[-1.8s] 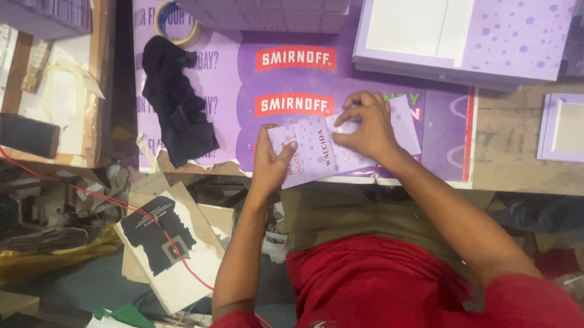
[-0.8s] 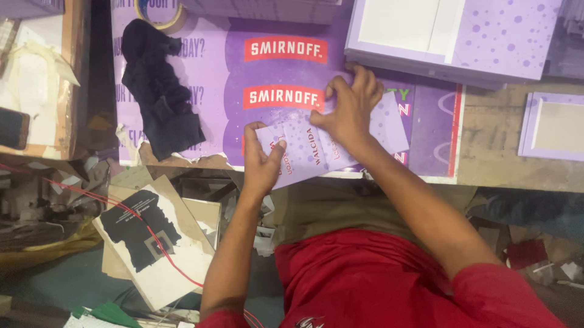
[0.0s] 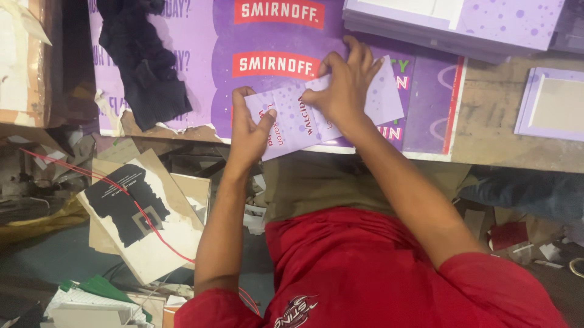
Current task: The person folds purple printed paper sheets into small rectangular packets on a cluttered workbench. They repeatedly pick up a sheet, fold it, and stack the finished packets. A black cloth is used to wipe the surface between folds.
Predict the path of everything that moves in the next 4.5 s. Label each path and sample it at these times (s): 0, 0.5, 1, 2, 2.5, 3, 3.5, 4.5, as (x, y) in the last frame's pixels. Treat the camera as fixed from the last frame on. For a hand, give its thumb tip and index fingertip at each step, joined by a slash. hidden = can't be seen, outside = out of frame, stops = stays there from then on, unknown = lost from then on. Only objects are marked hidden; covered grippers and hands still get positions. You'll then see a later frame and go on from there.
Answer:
purple dotted card sheet: (323, 109) (318, 103) (323, 127) (284, 119) (264, 106) (272, 103) stops
left hand: (272, 114)/(257, 96) (265, 113)/(246, 92) (273, 114)/(263, 92) (261, 180)/(235, 149) (290, 83)/(271, 61) (291, 88)/(278, 62) (292, 88)/(279, 64) (226, 93)/(171, 84)
right hand: (309, 97)/(325, 79) (346, 161)/(367, 134) (319, 116)/(325, 98) (302, 224)/(308, 126) (321, 108)/(329, 83) (312, 73)/(332, 44) (316, 122)/(357, 62) (286, 115)/(290, 86)

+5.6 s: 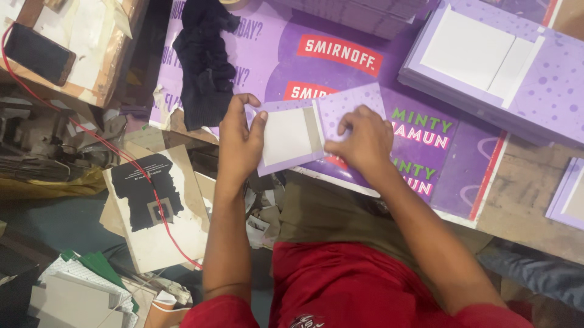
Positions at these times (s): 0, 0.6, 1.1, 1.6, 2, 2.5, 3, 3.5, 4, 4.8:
purple dotted card sheet: (318, 128) (309, 102) (321, 73) stops
purple dotted card sheet: (516, 71) (516, 71) (516, 71) (519, 66) (523, 61) (514, 63) (515, 82) (349, 162) (344, 151) (356, 137)
left hand: (262, 114)/(257, 105) (251, 77)/(233, 56) (415, 68)/(407, 44) (465, 62)/(447, 43) (481, 75)/(461, 51) (478, 59)/(443, 50) (484, 64)/(447, 50) (319, 157)/(318, 139) (314, 154)/(314, 134) (342, 157)/(344, 132)
right hand: (330, 147)/(343, 137) (333, 170)/(346, 143) outside outside outside outside outside (422, 182)/(449, 163) (415, 137)/(428, 135) (408, 148)/(420, 146)

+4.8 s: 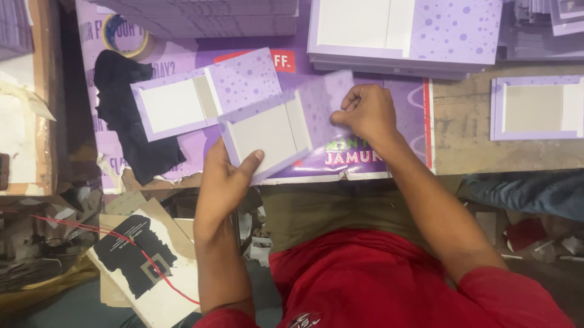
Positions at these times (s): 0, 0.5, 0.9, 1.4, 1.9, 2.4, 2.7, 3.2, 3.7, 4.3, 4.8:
purple dotted card sheet: (297, 125) (304, 148) (300, 149) (301, 150) (301, 149) (306, 150) (290, 163) (292, 145) (289, 139) (297, 144) (295, 144)
left hand: (263, 154)/(258, 130) (267, 168)/(262, 147) (263, 166)/(254, 143) (260, 166)/(250, 143) (260, 165)/(253, 143) (262, 175)/(252, 150) (236, 181)/(233, 171) (243, 149)/(234, 136) (249, 155)/(235, 135) (251, 159)/(241, 141) (253, 160)/(245, 143)
right hand: (335, 120)/(345, 113) (337, 108)/(350, 105) (343, 130)/(356, 127) (350, 164)/(357, 160) (351, 165)/(360, 157) (340, 98)/(353, 95) (380, 131)/(386, 100) (348, 146)/(359, 120) (336, 107)/(351, 98) (356, 150)/(364, 144) (338, 110)/(352, 109)

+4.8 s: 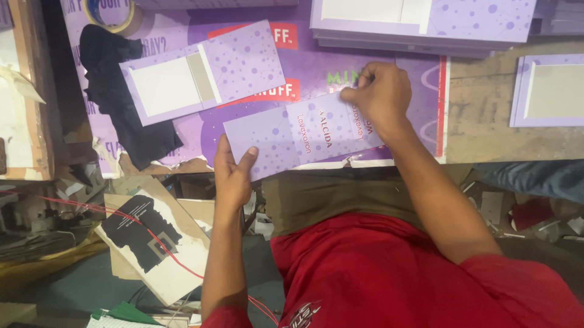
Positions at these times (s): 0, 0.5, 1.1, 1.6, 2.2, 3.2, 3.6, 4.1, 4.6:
purple dotted card sheet: (299, 133) (300, 134) (303, 126) (303, 135) (317, 138) (313, 121) (311, 117) (307, 123) (313, 119)
left hand: (254, 150)/(245, 132) (242, 142)/(218, 128) (285, 120)/(266, 94) (318, 134)/(267, 100) (327, 128)/(279, 100) (322, 136)/(307, 103) (318, 89)/(301, 49) (332, 133)/(328, 96) (380, 106)/(355, 64)
right hand: (346, 96)/(361, 95) (353, 142)/(361, 114) (353, 141)/(363, 103) (328, 148)/(352, 114) (363, 179)/(357, 117) (359, 129)/(365, 106) (359, 131)/(365, 101) (356, 130)/(361, 105) (376, 112)/(365, 106)

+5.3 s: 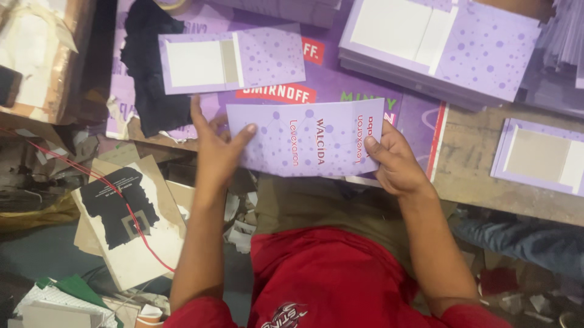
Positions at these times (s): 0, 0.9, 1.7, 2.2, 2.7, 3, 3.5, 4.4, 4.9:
purple dotted card sheet: (306, 138) (242, 55) (240, 62) stops
purple dotted card sheet: (440, 46) (440, 46) (474, 50) (398, 124) (313, 131) (313, 135) (309, 139) (305, 138) (309, 147)
left hand: (252, 130)/(209, 95) (178, 98)/(180, 76) (388, 55)/(368, 33) (314, 110)/(272, 71) (269, 137)/(266, 114) (273, 139)/(272, 112) (279, 126)/(261, 110) (343, 143)/(343, 114) (316, 184)/(353, 124)
right hand: (366, 138)/(357, 119) (339, 86)/(340, 72) (540, 88)/(573, 89) (450, 166)/(462, 143) (365, 140)/(392, 109) (361, 117)/(383, 97) (355, 138)/(367, 110) (353, 142)/(368, 128) (350, 132)/(366, 127)

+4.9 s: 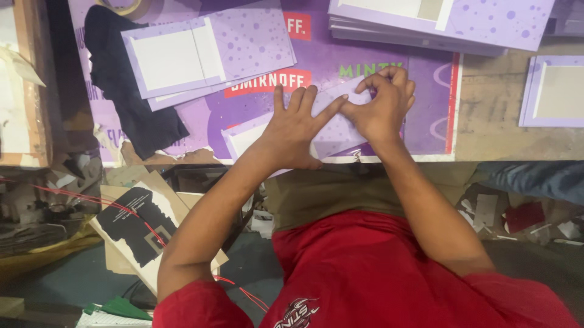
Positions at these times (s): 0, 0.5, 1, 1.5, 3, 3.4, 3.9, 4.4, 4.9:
purple dotted card sheet: (301, 130) (306, 133) (309, 134) (306, 135) (309, 147) (332, 142) (296, 139) (297, 136) (290, 135)
left hand: (316, 169)/(343, 97) (309, 166)/(331, 97) (310, 168)/(326, 100) (305, 169)/(326, 104) (273, 156)/(261, 139) (286, 155)/(277, 134) (253, 156)/(249, 137) (260, 157)/(260, 136) (246, 157)/(247, 137)
right hand: (342, 104)/(359, 95) (342, 92)/(362, 89) (356, 140)/(373, 132) (351, 102)/(366, 101) (362, 176)/(358, 141) (360, 179)/(360, 139) (320, 170)/(317, 133) (318, 166)/(305, 136) (299, 160)/(298, 106)

